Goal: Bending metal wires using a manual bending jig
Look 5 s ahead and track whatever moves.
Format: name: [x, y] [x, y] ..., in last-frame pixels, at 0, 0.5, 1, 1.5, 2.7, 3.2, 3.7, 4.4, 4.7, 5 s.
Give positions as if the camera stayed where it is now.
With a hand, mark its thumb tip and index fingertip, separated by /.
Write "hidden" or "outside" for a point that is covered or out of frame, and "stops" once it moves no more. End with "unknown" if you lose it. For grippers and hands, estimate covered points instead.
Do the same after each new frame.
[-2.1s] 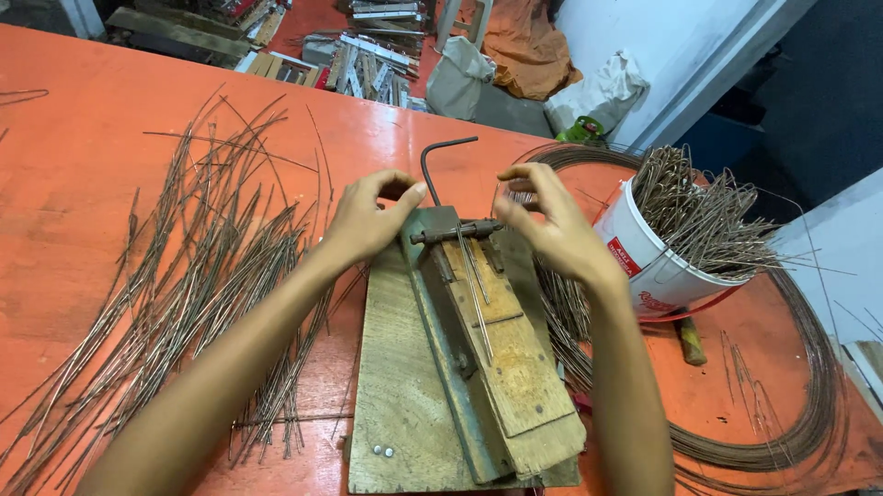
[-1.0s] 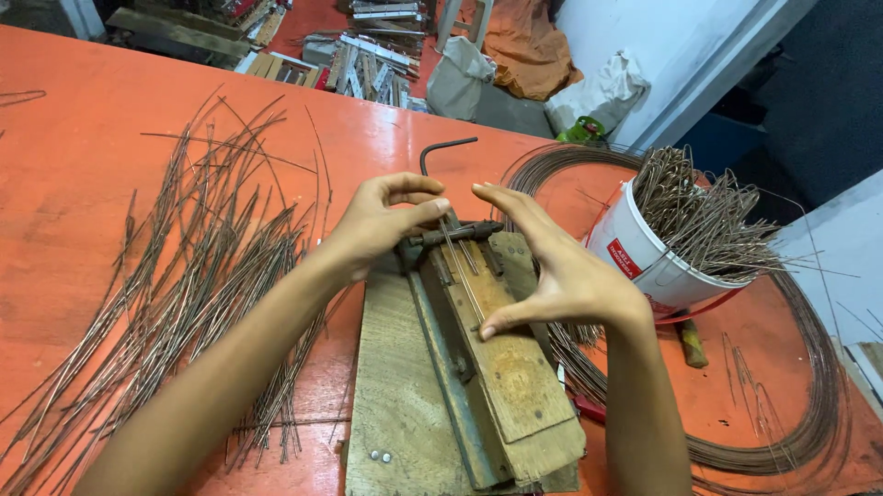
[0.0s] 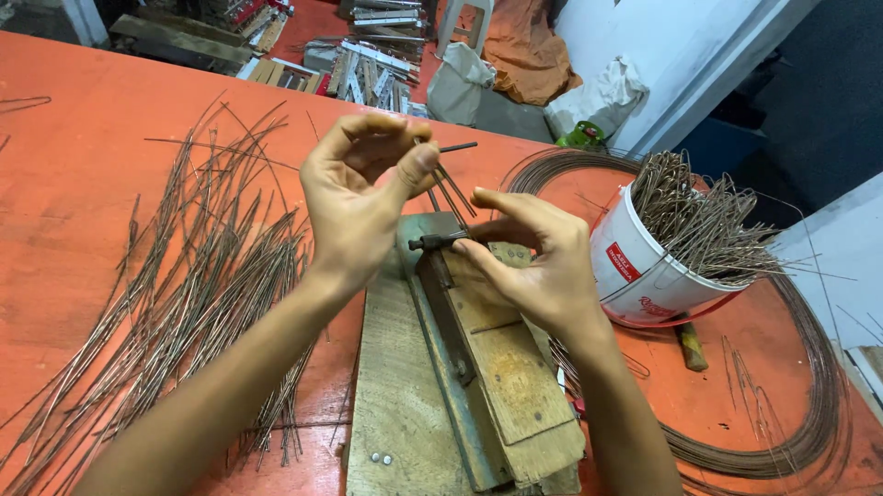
bent copper wires: [446, 183] [449, 191] [452, 193] [481, 215] [563, 280] hidden hidden hidden hidden hidden
left hand: [433, 144]/[403, 121] [436, 154]/[412, 137] [443, 164]/[413, 150] [484, 213]/[450, 187] [465, 206]/[461, 167] [433, 190]/[435, 152] [329, 170]/[325, 145] [269, 198]/[265, 173] [270, 198]/[270, 179] [264, 206]/[274, 182]
right hand: [459, 245]/[471, 190] [463, 231]/[460, 215] [471, 231]/[467, 199] [481, 248]/[506, 192] [558, 279]/[555, 247] [556, 255]/[550, 219] [493, 197]/[474, 191] [488, 200]/[473, 196] stops

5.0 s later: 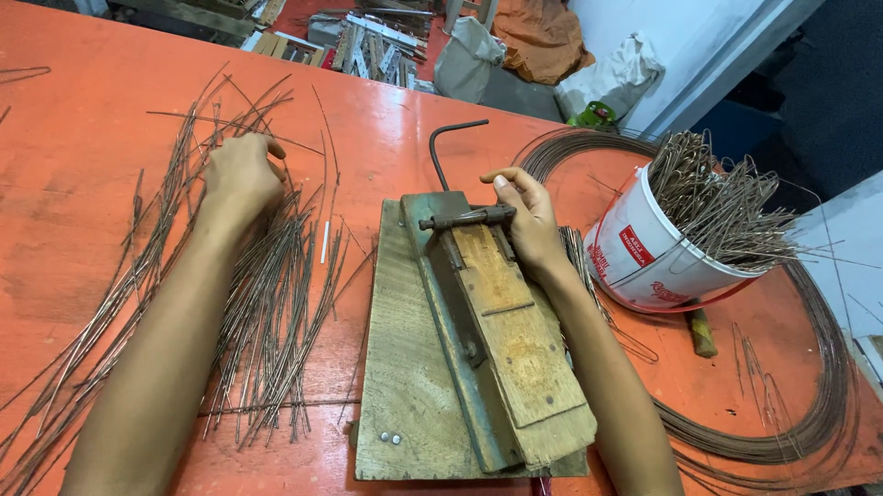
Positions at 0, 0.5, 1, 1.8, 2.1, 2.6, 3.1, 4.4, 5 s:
pair of copper wires: hidden hidden hidden hidden [335, 108] [403, 135] [412, 141] [425, 134] [429, 137]
left hand: [268, 182]/[279, 158] [270, 190]/[264, 150] [265, 193]/[272, 168] [285, 114]/[319, 83] [335, 65]/[360, 2] [407, 98]/[424, 41] [416, 109]/[432, 43] [418, 141]/[453, 85] [415, 153]/[451, 105]

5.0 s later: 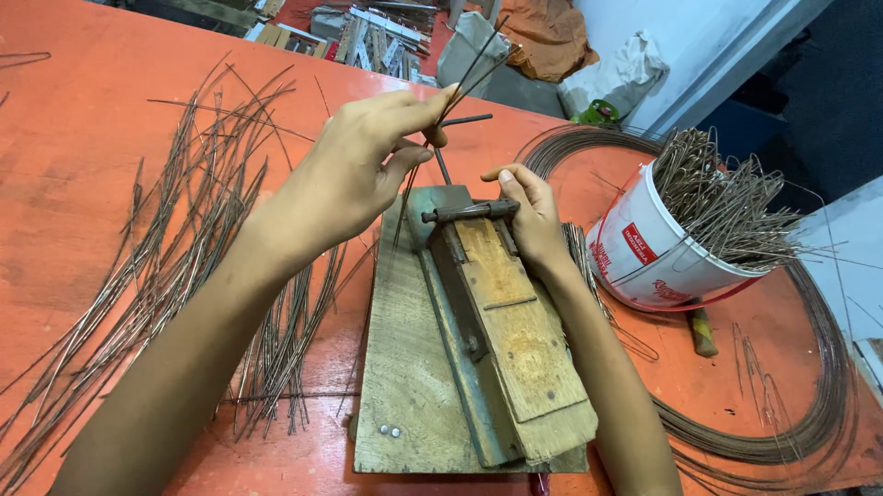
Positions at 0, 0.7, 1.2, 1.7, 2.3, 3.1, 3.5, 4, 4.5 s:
pair of copper wires: [435, 130] [445, 130] [421, 97] [394, 94] [400, 101] [384, 108] [381, 117] [384, 100] [385, 108]
left hand: [421, 145]/[458, 97] [422, 155]/[468, 106] [427, 98]/[416, 27] [394, 80]/[362, 17] [404, 97]/[376, 34] [393, 110]/[369, 63] [387, 114]/[365, 73] [392, 105]/[371, 51] [395, 116]/[374, 60]

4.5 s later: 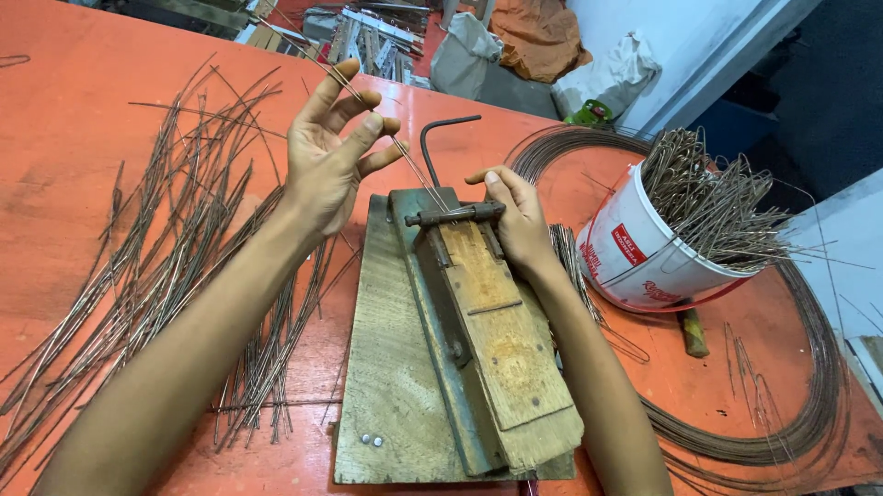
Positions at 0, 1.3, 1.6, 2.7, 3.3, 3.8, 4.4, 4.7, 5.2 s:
pair of copper wires: [368, 110] [452, 209] [453, 208] [451, 208] [452, 212] [451, 207] [454, 206] [455, 205] [460, 213]
bending jig's metal lever: [424, 146] [424, 146] [424, 146] [424, 146] [422, 141] [426, 123] [431, 104] [439, 82] [478, 44]
left hand: [379, 118]/[356, 62] [439, 174]/[443, 153] [442, 172]/[447, 154] [444, 179]/[448, 161] [447, 181]/[449, 161] [449, 179]/[451, 155] [434, 152]/[441, 146] [419, 161]/[415, 152] [425, 184]/[427, 182]
right hand: [489, 175]/[467, 184] [491, 174]/[470, 176] [494, 174]/[473, 177] [484, 171]/[467, 172] [439, 180]/[451, 189] [436, 187]/[461, 205] [433, 177]/[459, 191] [430, 158]/[462, 169] [452, 105]/[473, 105]

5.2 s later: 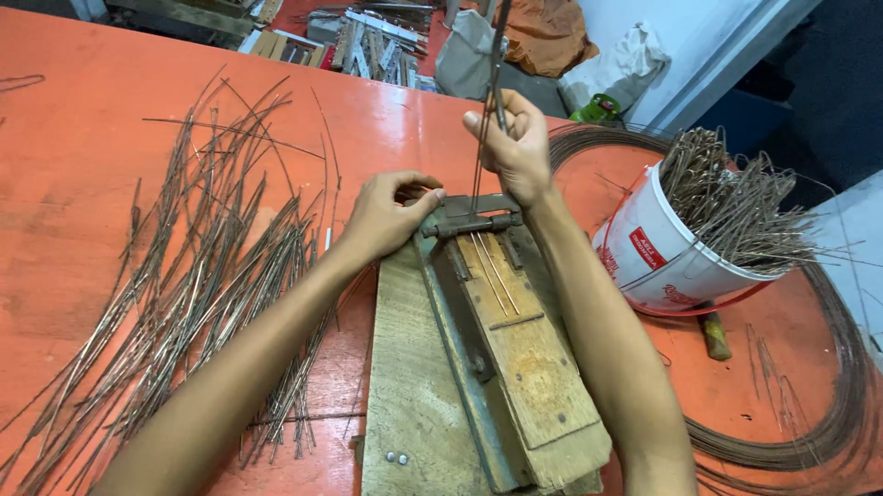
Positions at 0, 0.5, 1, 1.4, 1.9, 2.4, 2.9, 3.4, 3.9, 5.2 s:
pair of copper wires: [476, 220] [481, 252] [488, 268] [494, 283] [494, 284] [494, 282] [485, 275] stops
bending jig's metal lever: [497, 55] [560, 67] [685, 235] [678, 300] [664, 330] [684, 304] [621, 74] [539, 59] [465, 90] [435, 153]
right hand: [467, 115]/[489, 113] [505, 109]/[535, 105] [529, 222]/[586, 214] [550, 281]/[589, 253] [559, 310]/[594, 273] [580, 249]/[587, 250] [566, 158]/[573, 115] [540, 178]/[523, 125] [546, 161]/[483, 156] [510, 177]/[475, 221]

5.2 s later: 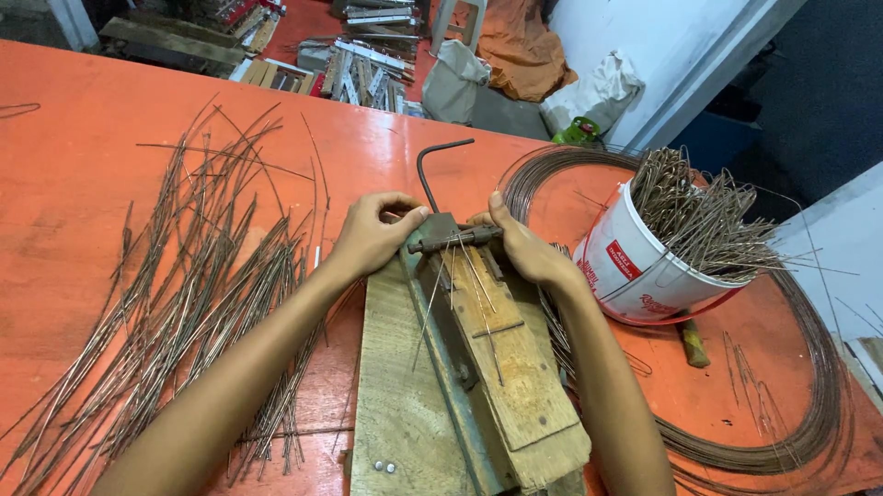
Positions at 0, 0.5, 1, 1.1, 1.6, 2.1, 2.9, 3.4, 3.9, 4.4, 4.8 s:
pair of copper wires: [465, 285] [465, 285] [464, 285] [465, 285] [464, 284] [462, 284] [457, 278] [458, 267] [455, 234] [445, 217] [438, 179]
left hand: [427, 214]/[425, 208] [427, 203]/[426, 201] [436, 297]/[451, 219] [431, 319]/[449, 221] [445, 322]/[462, 220] [468, 307]/[464, 215] [461, 285]/[459, 215] [448, 232]/[452, 216] [424, 213]/[434, 197] [405, 184]/[410, 179] [403, 137]/[406, 125]
right hand: [490, 193]/[459, 235] [497, 201]/[496, 176] [480, 369]/[544, 354] [467, 376]/[533, 356] [464, 369]/[506, 348] [471, 357]/[480, 333] [447, 333]/[467, 311] [465, 305]/[481, 319] [491, 255]/[489, 254] [499, 255]/[494, 244] [492, 239]/[483, 226]

